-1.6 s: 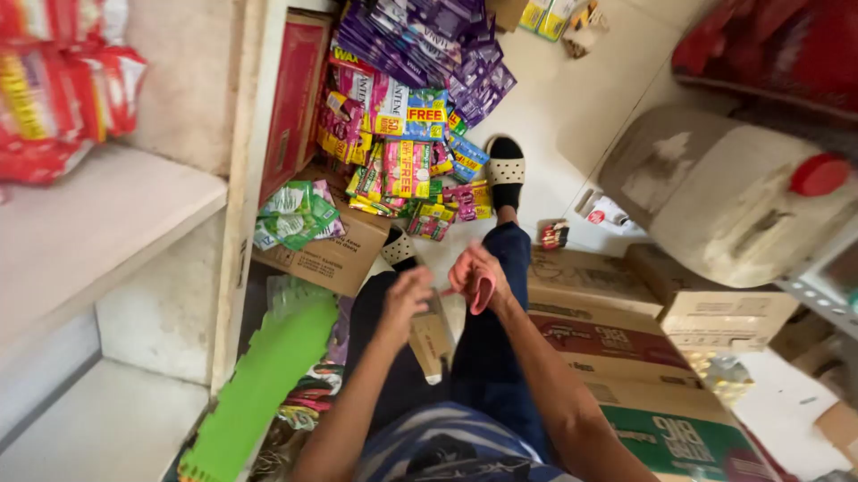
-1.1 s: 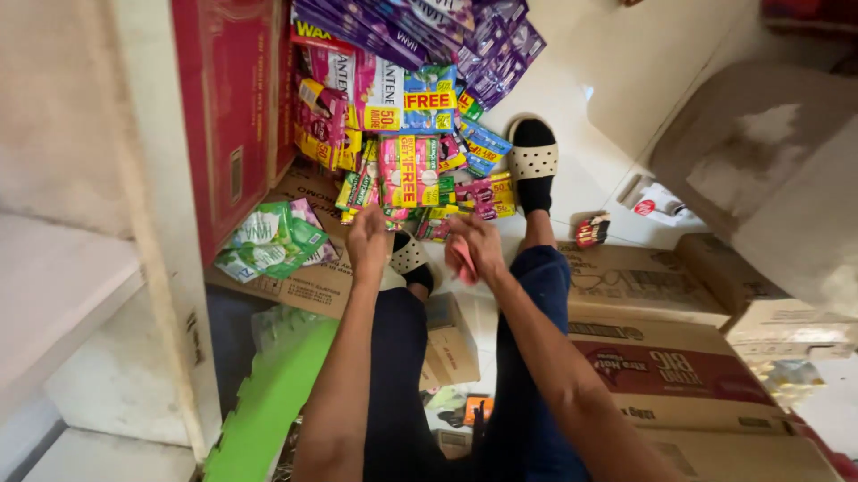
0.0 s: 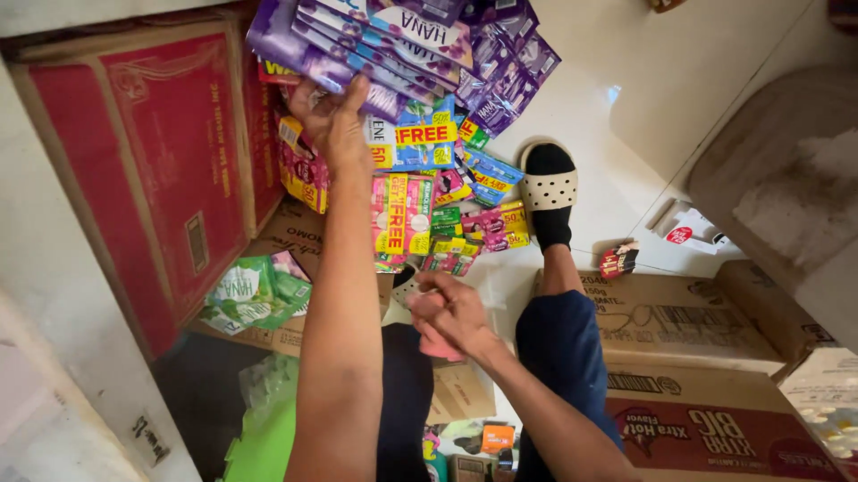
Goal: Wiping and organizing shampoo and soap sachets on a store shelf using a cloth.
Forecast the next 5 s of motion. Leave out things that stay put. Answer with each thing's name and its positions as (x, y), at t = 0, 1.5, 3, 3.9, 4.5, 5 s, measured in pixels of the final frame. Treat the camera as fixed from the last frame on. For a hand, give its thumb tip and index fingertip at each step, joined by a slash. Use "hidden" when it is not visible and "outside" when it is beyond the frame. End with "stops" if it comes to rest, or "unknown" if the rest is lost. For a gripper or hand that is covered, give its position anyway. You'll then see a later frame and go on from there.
pink cloth: (437, 335) (418, 324) (419, 333) (418, 340) (417, 350) outside
folded bundle of purple Hana sachets: (335, 64) (321, 67) (326, 69) (327, 102) (344, 222) (385, 379)
loose strip of purple Hana sachets: (389, 33) (427, 46) (692, 253) stops
left hand: (363, 83)/(310, 74) (343, 55)/(234, 44) (324, 91)/(281, 43) (335, 105)/(319, 78) (320, 263)/(334, 204) (256, 407)/(334, 293)
right hand: (415, 303)/(419, 284) (392, 290)/(394, 280) (390, 289)/(391, 281) (391, 296)/(390, 285) (395, 322)/(406, 286) outside/(508, 439)

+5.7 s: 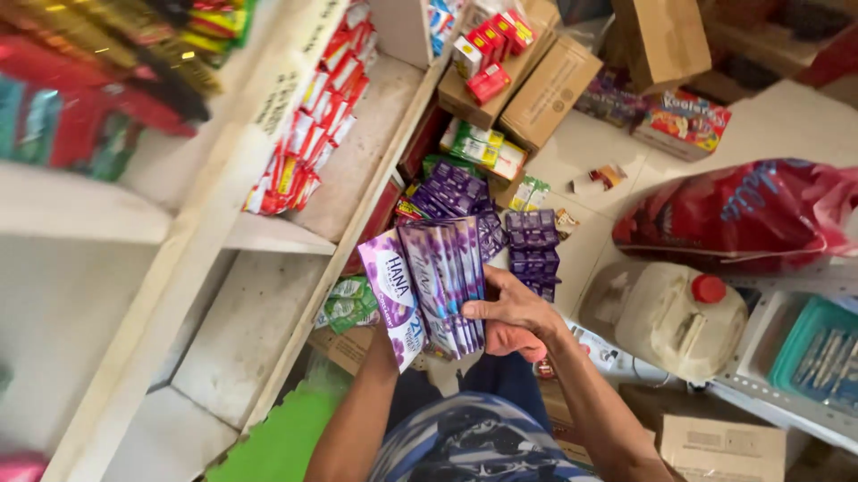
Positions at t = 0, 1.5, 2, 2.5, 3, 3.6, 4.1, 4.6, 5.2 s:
pink cloth: (513, 341) (452, 393) (442, 451) outside (277, 467) (296, 405) (352, 398) (362, 376) (240, 458)
folded bundle of purple Hana sachets: (426, 292) (370, 337) (348, 354) (277, 393) (89, 369) (32, 242) (86, 201) (47, 201) (31, 309)
left hand: (389, 245)/(431, 227) (382, 388)/(351, 320) (368, 401)/(347, 331) (300, 414)/(311, 341) (59, 387)/(93, 332) outside (47, 189)/(34, 193) outside/(10, 185) outside/(1, 294)
right hand: (465, 310)/(453, 277) (390, 364)/(395, 316) (371, 419)/(371, 346) outside/(319, 393) (234, 410)/(127, 441) (234, 365)/(183, 324) (302, 371)/(277, 335) (316, 348)/(310, 325) (152, 433)/(120, 351)

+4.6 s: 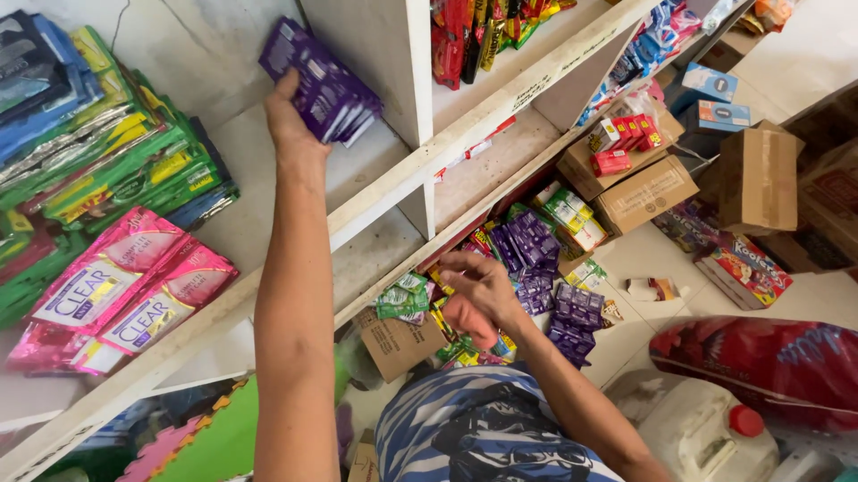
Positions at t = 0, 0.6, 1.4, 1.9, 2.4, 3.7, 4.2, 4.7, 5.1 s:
pink cloth: (469, 319) (447, 293) (448, 255) (446, 274) (505, 290) (560, 338) (542, 358) (529, 347) (549, 330)
folded bundle of purple Hana sachets: (319, 83) (341, 132) (358, 146) (333, 183) (382, 207) (461, 266) (474, 267) (483, 254) (497, 261)
left hand: (293, 69)/(307, 61) (284, 138)/(334, 113) (324, 168)/(287, 130) (349, 202)/(336, 164) (356, 240)/(355, 195) (425, 259)/(431, 241) (456, 239)/(465, 237) (457, 244)/(472, 229) (453, 270)/(463, 252)
right hand: (445, 278)/(442, 260) (407, 242)/(415, 177) (434, 184)/(420, 167) (413, 207)/(402, 184) (468, 261)/(443, 218) (551, 296)/(554, 302) (533, 319)/(535, 314) (518, 301)/(537, 262) (552, 275)/(552, 256)

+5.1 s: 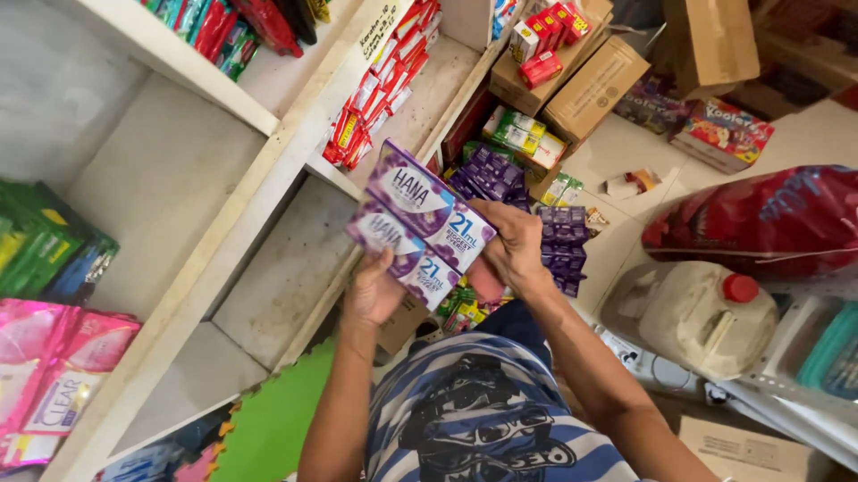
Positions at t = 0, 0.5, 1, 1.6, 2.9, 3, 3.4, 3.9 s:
pink cloth: (485, 278) (539, 262) (515, 266) (496, 209) (518, 277) (526, 279) (501, 240) (415, 217)
folded bundle of purple Hana sachets: (421, 224) (440, 231) (356, 193) (261, 254) (278, 218) (269, 217) (193, 306) (241, 249)
left hand: (382, 246)/(393, 222) (403, 217)/(402, 200) (277, 191)/(272, 176) (73, 281)/(119, 261) (180, 200)/(165, 182) (143, 220)/(124, 203) (58, 320)/(30, 270) (126, 282)/(139, 229)
right hand: (475, 222)/(468, 202) (504, 212)/(483, 199) (463, 246)/(446, 209) (480, 155)/(465, 142) (413, 261)/(365, 191) (442, 285)/(409, 213) (460, 196)/(452, 182) (336, 110)/(304, 91)

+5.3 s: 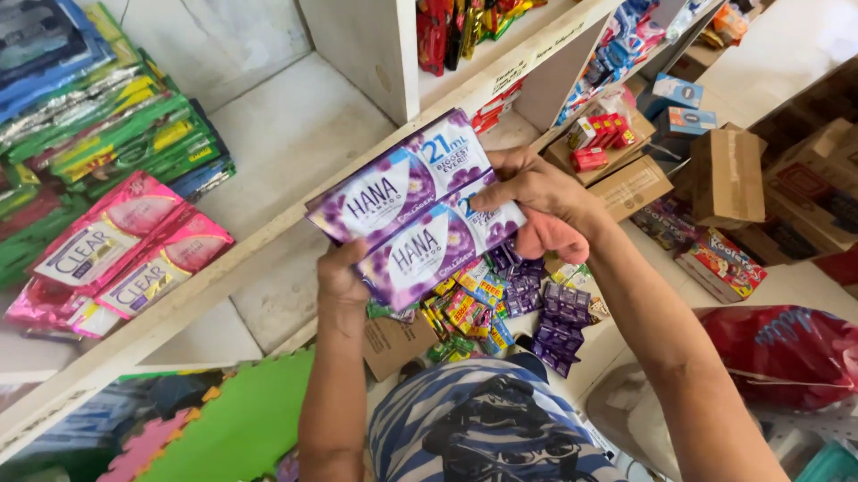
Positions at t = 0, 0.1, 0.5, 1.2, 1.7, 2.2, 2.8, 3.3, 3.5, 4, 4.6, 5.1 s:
pink cloth: (550, 236) (543, 233) (421, 265) (522, 199) (491, 270) (492, 279) (480, 294) (485, 297) (484, 302) (486, 299) (502, 315) (496, 349)
folded bundle of purple Hana sachets: (416, 210) (416, 213) (450, 199) (433, 230) (287, 116) (318, 44) (328, 46) (323, 52) (325, 56) (320, 62) (316, 72) hidden
left hand: (366, 245)/(374, 199) (369, 234)/(375, 198) (413, 243)/(405, 202) (409, 265)/(399, 222) (273, 158)/(259, 141) (355, 81)/(296, 22) (378, 108)/(310, 36) (353, 100)/(317, 35) (307, 57)/(292, 32) (291, 27)/(268, 8) (230, 39)/(201, 27) (387, 194)/(356, 156)
right hand: (473, 205)/(449, 177) (480, 190)/(471, 163) (404, 280)/(386, 228) (530, 171)/(516, 152) (486, 232)/(467, 238) (494, 251)/(479, 251) (476, 262)/(468, 272) (484, 268)/(475, 273) (484, 272)/(472, 274) (489, 270)/(478, 280) (499, 275)/(491, 288) (496, 323)/(484, 331)

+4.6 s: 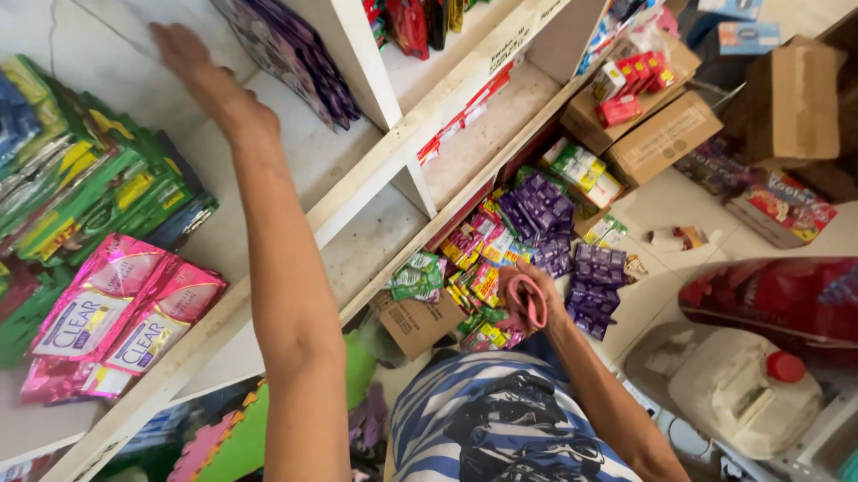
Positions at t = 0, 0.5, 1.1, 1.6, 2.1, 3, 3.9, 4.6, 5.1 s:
pink cloth: (524, 303) (520, 334) (540, 351) (539, 332) (530, 338) (538, 323) (549, 322) (652, 230) (660, 192)
folded bundle of purple Hana sachets: (538, 208) (538, 208) (538, 208) (538, 208) (613, 160) (599, 183) (669, 201) (810, 137) outside
left hand: (184, 35)/(154, 22) (364, 224)/(323, 183) (511, 277)/(510, 271) (498, 220)/(495, 223) (543, 183)/(543, 171) (508, 235)/(496, 208) (531, 331)/(516, 265) (548, 273)/(550, 255) (578, 298)/(582, 273)
right hand: (520, 260)/(512, 273) (520, 307)/(506, 315) (541, 333)/(533, 331) (536, 308)/(528, 313) (523, 315)/(517, 315) (537, 303)/(530, 308) (533, 281)/(552, 290) (652, 205)/(650, 195) (631, 183)/(619, 170)

